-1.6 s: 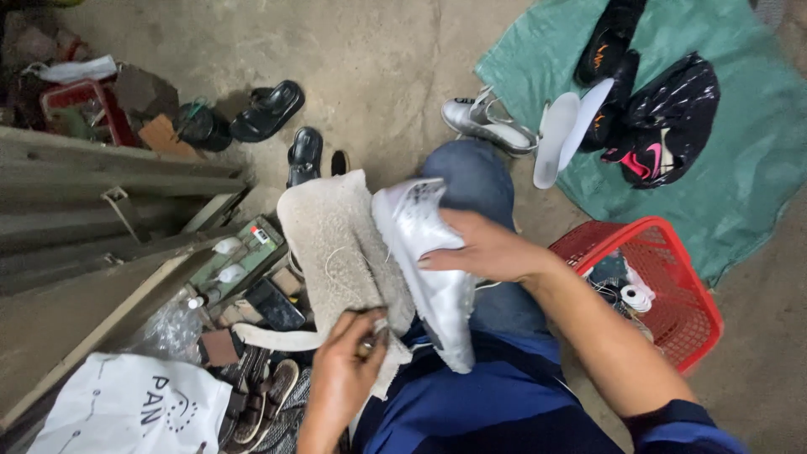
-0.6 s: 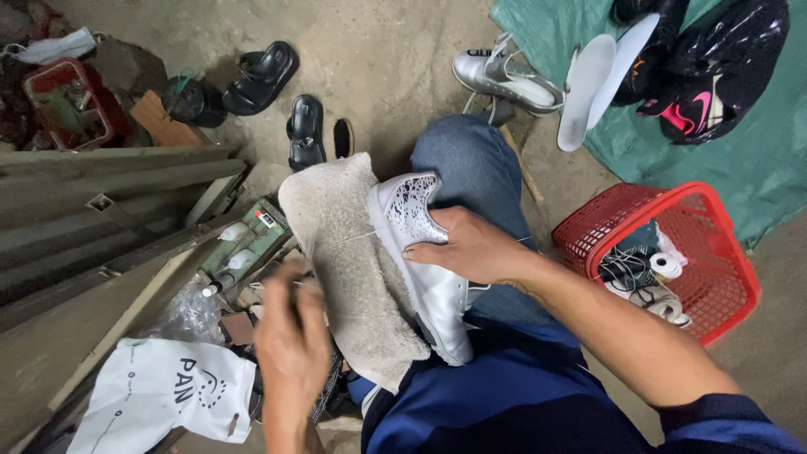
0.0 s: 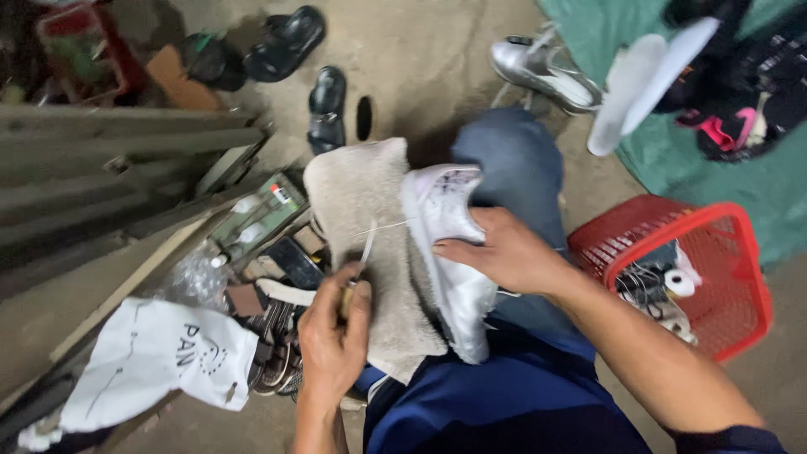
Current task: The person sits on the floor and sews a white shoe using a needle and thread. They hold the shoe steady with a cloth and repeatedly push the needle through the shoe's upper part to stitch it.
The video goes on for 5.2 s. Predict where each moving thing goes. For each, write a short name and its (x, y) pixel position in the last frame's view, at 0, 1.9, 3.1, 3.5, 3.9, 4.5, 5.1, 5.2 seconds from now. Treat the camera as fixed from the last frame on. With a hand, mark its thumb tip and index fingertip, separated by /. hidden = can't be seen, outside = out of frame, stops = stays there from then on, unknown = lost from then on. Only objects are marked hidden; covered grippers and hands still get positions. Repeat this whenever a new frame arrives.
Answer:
white sneaker with speckled heel: (451, 259) (451, 212) (451, 212) (451, 212) (451, 212) (451, 212) (446, 236) (452, 257)
stitching awl: (354, 280) (377, 252) (359, 265) (360, 275) (307, 291) (369, 261) (360, 275) (362, 274)
white wax stick: hidden (587, 56) (370, 228) (369, 226) (351, 245) (677, 27) (635, 31) (635, 31)
left hand: (359, 291)/(360, 267) (394, 253)/(382, 245) (359, 285)/(356, 256) (361, 299)/(358, 276) (311, 314)/(302, 292) (371, 280)/(367, 260) (368, 289)/(355, 264) (362, 293)/(359, 268)
right hand: (437, 247)/(465, 250) (608, 67)/(606, 42) (377, 263)/(369, 236) (380, 261)/(369, 238) (388, 278)/(371, 254) (697, 86)/(740, 51) (445, 236)/(438, 209) (448, 242)/(453, 235)

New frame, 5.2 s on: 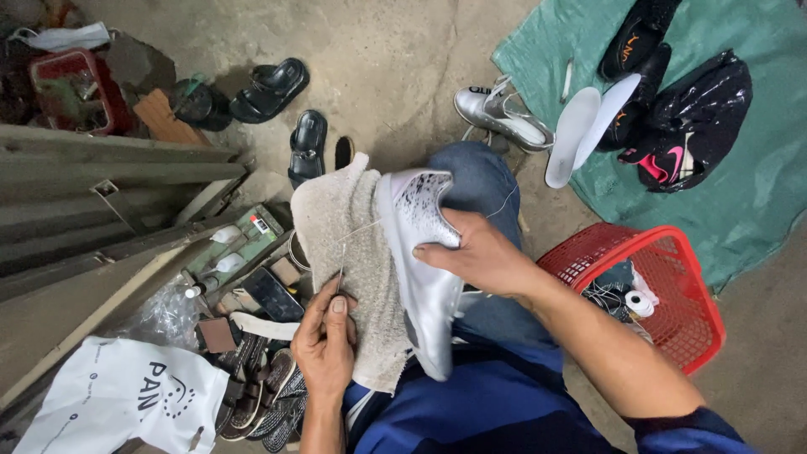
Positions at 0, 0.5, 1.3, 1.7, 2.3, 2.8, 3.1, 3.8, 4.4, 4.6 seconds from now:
white sneaker with speckled heel: (422, 265) (419, 271) (420, 266) (416, 264) (416, 257) (418, 265) (419, 268) (414, 272) (411, 279) (416, 284)
stitching awl: (339, 285) (368, 262) (374, 254) (380, 245) (385, 237) (383, 238) (384, 240) (367, 256) hidden hidden
white thread: (362, 228) (362, 228) (362, 228) (362, 228) (362, 228) (362, 228) (362, 228) (362, 228) (489, 293) (427, 258)
left hand: (338, 303)/(336, 280) (357, 296)/(365, 267) (361, 294)/(370, 259) (359, 285)/(375, 249) (356, 277)/(382, 237) (361, 267)/(390, 248) (361, 278)/(389, 258) (361, 279)/(367, 258) (359, 276)/(362, 261) (379, 262)/(369, 269)
right hand: (418, 250)/(423, 245) (418, 264)/(421, 265) (416, 258)/(423, 253) (414, 263)/(435, 271) (412, 257)/(429, 268) (407, 251)/(407, 258) (409, 259)/(409, 265) (442, 257)/(418, 236) (509, 300)/(493, 310) (437, 252)/(414, 248)

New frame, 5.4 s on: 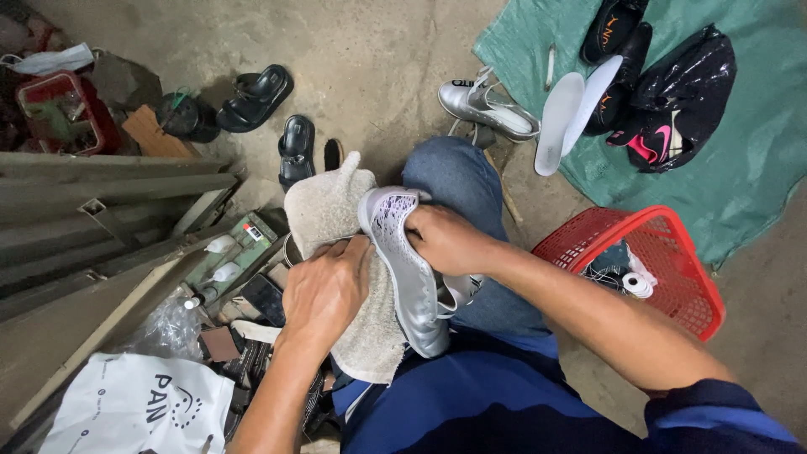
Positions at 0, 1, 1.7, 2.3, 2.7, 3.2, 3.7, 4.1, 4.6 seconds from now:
stitching awl: hidden (342, 250) (362, 258) (363, 261) (360, 281) (325, 277) (312, 308) (344, 284) (345, 281)
white thread: hidden (352, 241) (471, 223) (352, 238) (340, 235) (349, 243) (352, 273) (367, 253) (486, 226)
left hand: (369, 253)/(362, 258) (372, 254)/(325, 263) (395, 265)/(336, 189) (366, 255)/(364, 248) (369, 285)/(344, 320) (323, 265)/(315, 255) (340, 308)/(339, 315) (359, 268)/(364, 284) (355, 263)/(358, 267)
right hand: (396, 236)/(395, 240) (416, 230)/(390, 214) (535, 224)/(522, 214) (389, 250)/(405, 226) (382, 250)/(411, 222) (421, 237)/(411, 227) (429, 246)/(435, 246) (427, 252)/(424, 242) (543, 204)/(527, 212)

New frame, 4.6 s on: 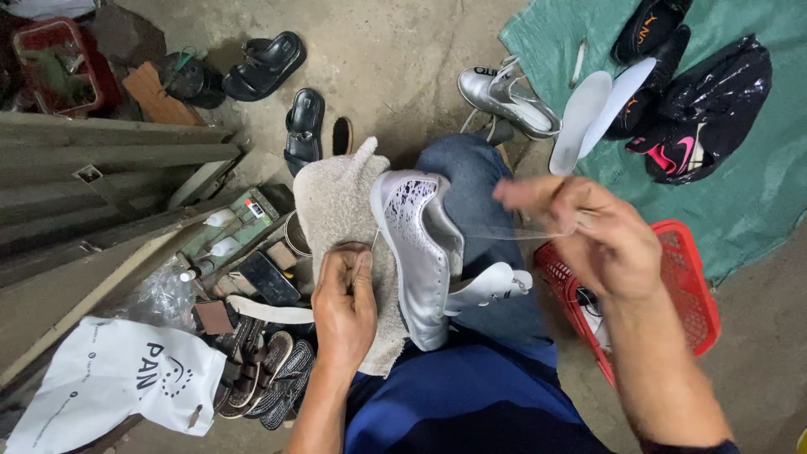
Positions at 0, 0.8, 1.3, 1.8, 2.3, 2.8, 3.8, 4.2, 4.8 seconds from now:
white sneaker with speckled heel: (419, 259) (424, 260) (421, 265) (414, 272) (413, 269) (409, 265) (413, 258) (411, 267) (409, 273)
stitching awl: (351, 277) (378, 272) (353, 285) (353, 287) (367, 261) (367, 259) (383, 235) (382, 237) hidden
white thread: (504, 235) (387, 252) (471, 269) (496, 237) (496, 237) (496, 237) (496, 237) (496, 237) (445, 233)
left hand: (363, 260)/(365, 263) (387, 253)/(390, 248) (377, 265)/(369, 249) (346, 327)/(345, 290) (356, 301)/(363, 268) (351, 302)/(363, 265) (364, 273)/(383, 247) (359, 272)/(385, 245) (363, 267)/(359, 264)
right hand: (574, 223)/(556, 230) (459, 277)/(478, 290) (485, 284)/(461, 246) (409, 269)/(410, 265) (408, 270)/(418, 274) (407, 269)/(416, 275) (409, 252)/(402, 249) (411, 268)/(410, 261) (479, 239)/(472, 227)

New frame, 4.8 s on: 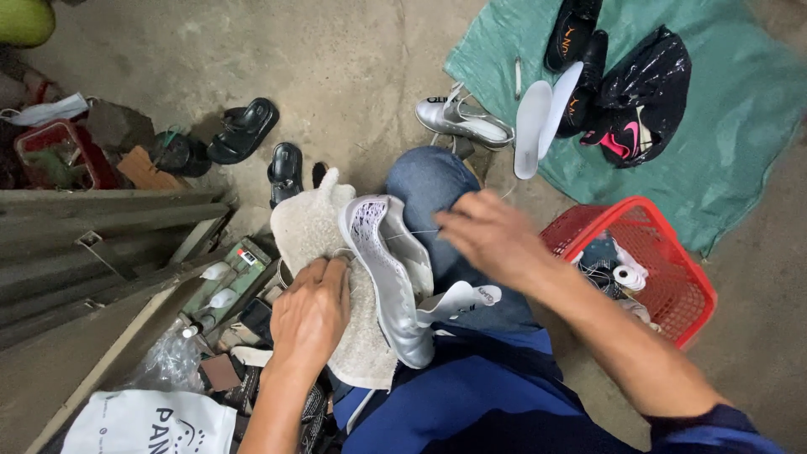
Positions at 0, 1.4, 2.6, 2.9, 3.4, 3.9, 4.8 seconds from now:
stitching awl: hidden (358, 259) (310, 303) (341, 311) (314, 340) (340, 291) (320, 303)
white thread: (416, 233) hidden (340, 268) (338, 258) (334, 262) (345, 259) (486, 215)
left hand: (347, 277)/(344, 276) (362, 264)/(347, 267) (335, 307)/(318, 296) (372, 299)/(368, 296) (328, 319)/(315, 351) (337, 271)/(331, 258) (336, 282)/(343, 298)
right hand: (445, 232)/(438, 222) (404, 258)/(387, 247) (441, 248)/(405, 221) (372, 241)/(389, 227) (377, 253)/(392, 230) (424, 256)/(402, 240) (567, 197)/(556, 198)

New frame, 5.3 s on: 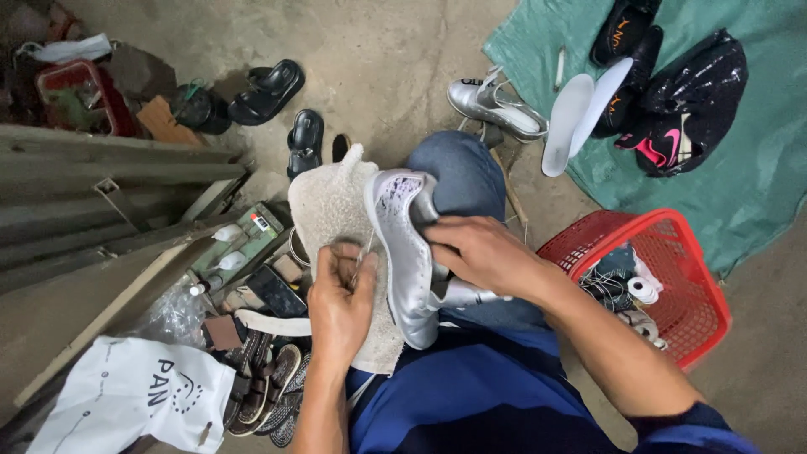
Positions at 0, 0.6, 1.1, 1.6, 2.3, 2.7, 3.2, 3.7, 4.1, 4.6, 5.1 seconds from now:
white sneaker with speckled heel: (406, 255) (410, 256) (417, 263) (412, 255) (416, 262) (414, 260) (409, 263) (411, 251) (413, 258) (401, 277) (395, 277)
stitching awl: (354, 274) (368, 281) (380, 286) (349, 288) (373, 275) (374, 269) (376, 258) (387, 236) (380, 236) hidden hidden
white thread: (368, 246) (380, 261) (497, 248) (453, 232) (494, 246) (494, 246) (494, 246) (494, 246) (494, 246) (450, 228) (446, 238)
left hand: (369, 260)/(358, 257) (380, 280)/(376, 263) (386, 265)/(385, 257) (361, 280)/(361, 267) (363, 312)/(369, 284) (362, 303)/(369, 275) (360, 296)/(373, 259) (365, 274)/(388, 245) (369, 267)/(381, 252) (352, 281)/(357, 259) (355, 273)/(354, 270)
right hand: (436, 246)/(412, 234) (441, 241)/(415, 225) (438, 293)/(461, 302) (450, 263)/(442, 228) (412, 276)/(420, 281) (411, 273)/(421, 280) (404, 271)/(399, 259) (409, 254)/(402, 243) (419, 270)/(417, 263) (493, 223)/(487, 214) (449, 244)/(434, 245)

